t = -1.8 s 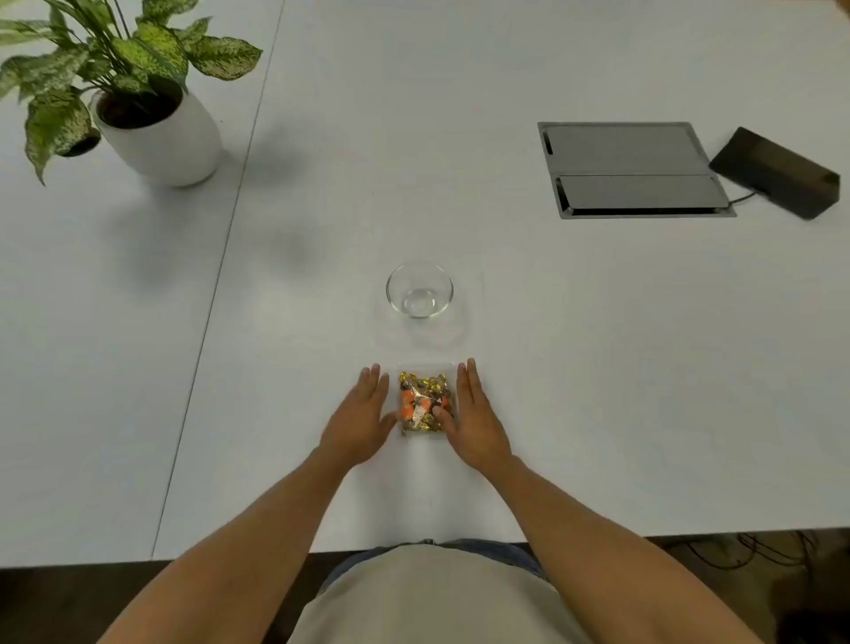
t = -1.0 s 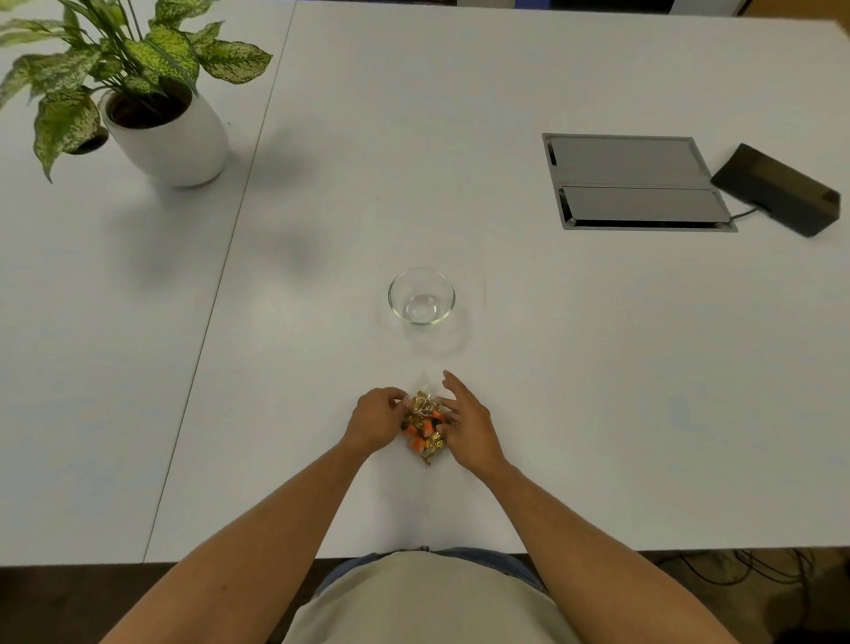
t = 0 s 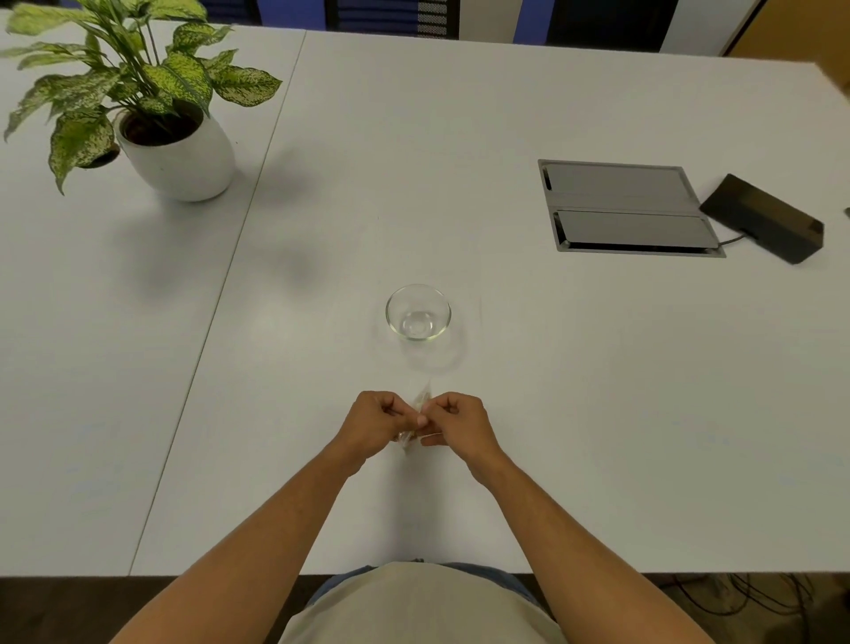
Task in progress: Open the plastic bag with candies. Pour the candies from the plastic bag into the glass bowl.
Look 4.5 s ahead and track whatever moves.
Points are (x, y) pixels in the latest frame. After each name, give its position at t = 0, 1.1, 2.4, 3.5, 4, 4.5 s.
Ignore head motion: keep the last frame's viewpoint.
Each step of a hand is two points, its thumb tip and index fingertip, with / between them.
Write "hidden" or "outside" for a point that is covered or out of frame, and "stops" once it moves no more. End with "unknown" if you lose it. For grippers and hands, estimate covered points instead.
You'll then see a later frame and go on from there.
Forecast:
clear plastic bag: (418, 417) (419, 420) (459, 353) (453, 320) (450, 314) (450, 309)
gold and orange wrapped candies: hidden (418, 435) (463, 367) (450, 326) (422, 333) (423, 336)
left hand: (426, 422)/(414, 426) (410, 408)/(407, 419) (436, 328)/(428, 338) (399, 338)/(387, 322) (401, 345)/(390, 329) (403, 343)/(384, 333)
right hand: (428, 412)/(423, 419) (426, 410)/(429, 423) (481, 350)/(453, 350) (453, 311)/(460, 310) (435, 314)/(451, 300) (443, 314)/(464, 289)

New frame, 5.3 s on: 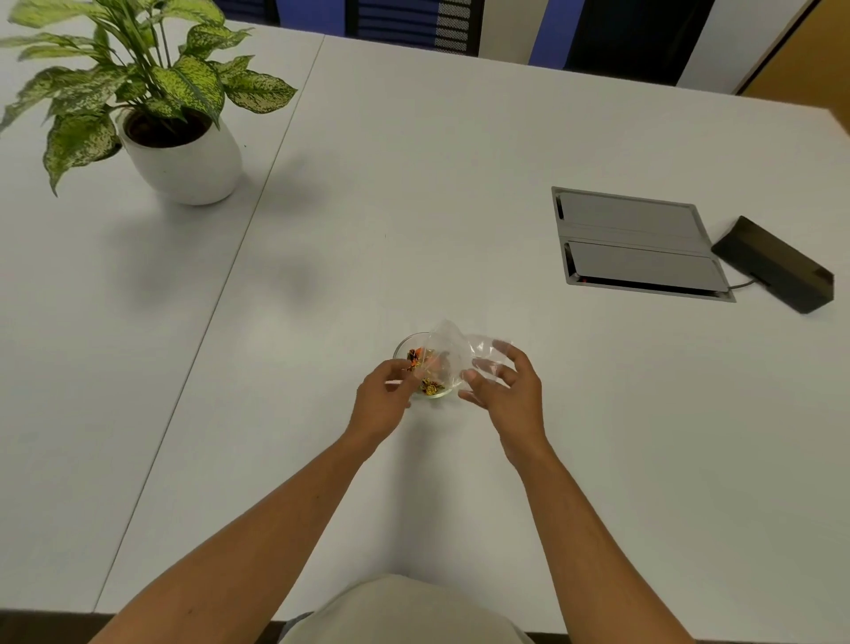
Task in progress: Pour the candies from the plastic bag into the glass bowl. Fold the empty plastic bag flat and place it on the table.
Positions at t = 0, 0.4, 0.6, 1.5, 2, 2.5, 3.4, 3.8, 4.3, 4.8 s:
clear plastic bag: (464, 359) (460, 393) (453, 407) (427, 448) (434, 485) (435, 469) (427, 463) (430, 466) stops
left hand: (418, 369)/(412, 366) (418, 388)/(410, 374) (410, 394)/(406, 375) (418, 396)/(418, 406) (448, 434)/(442, 423) (414, 429)/(411, 427) (399, 416)/(404, 427) (417, 425)/(421, 428) stops
right hand: (466, 374)/(489, 343) (463, 419)/(489, 394) (457, 434)/(476, 408) (466, 434)/(455, 432) (448, 421)/(440, 427) (470, 422)/(460, 429) (450, 430)/(447, 429) (452, 431)/(445, 432) (437, 432)/(434, 431) (434, 432)/(433, 431)

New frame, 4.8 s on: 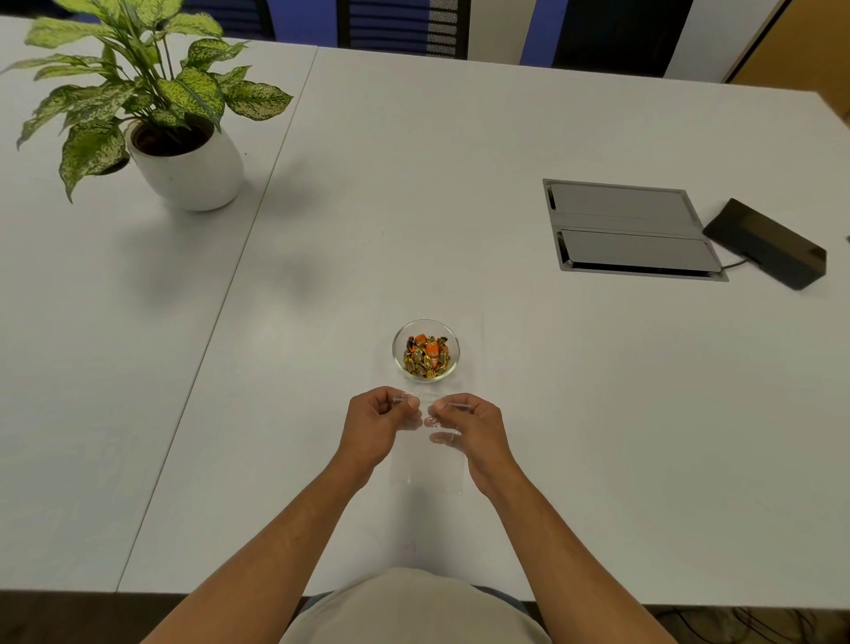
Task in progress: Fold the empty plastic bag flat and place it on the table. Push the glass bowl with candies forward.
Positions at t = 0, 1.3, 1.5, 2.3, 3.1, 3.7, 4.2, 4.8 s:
clear plastic bag: (430, 442) (425, 448) (424, 450) (426, 466) (427, 443) (420, 441) (420, 441) hidden
gold and orange wrapped candies: (426, 355) (426, 355) (426, 355) (426, 355) (426, 355) (426, 355) (429, 335) (440, 221)
small glass bowl: (426, 351) (426, 351) (426, 351) (426, 351) (426, 351) (426, 351) (428, 333) (439, 217)
left hand: (413, 400)/(416, 403) (425, 408)/(429, 410) (422, 407)/(428, 412) (400, 421)/(420, 426) (396, 412)/(399, 412) (390, 364)/(384, 352) (399, 337)/(396, 322) (416, 220)/(415, 212)
right hand: (433, 407)/(432, 406) (430, 411)/(426, 410) (428, 414)/(423, 413) (450, 422)/(430, 426) (453, 415)/(444, 412) (465, 372)/(463, 360) (454, 332)/(447, 322) (463, 221)/(453, 207)

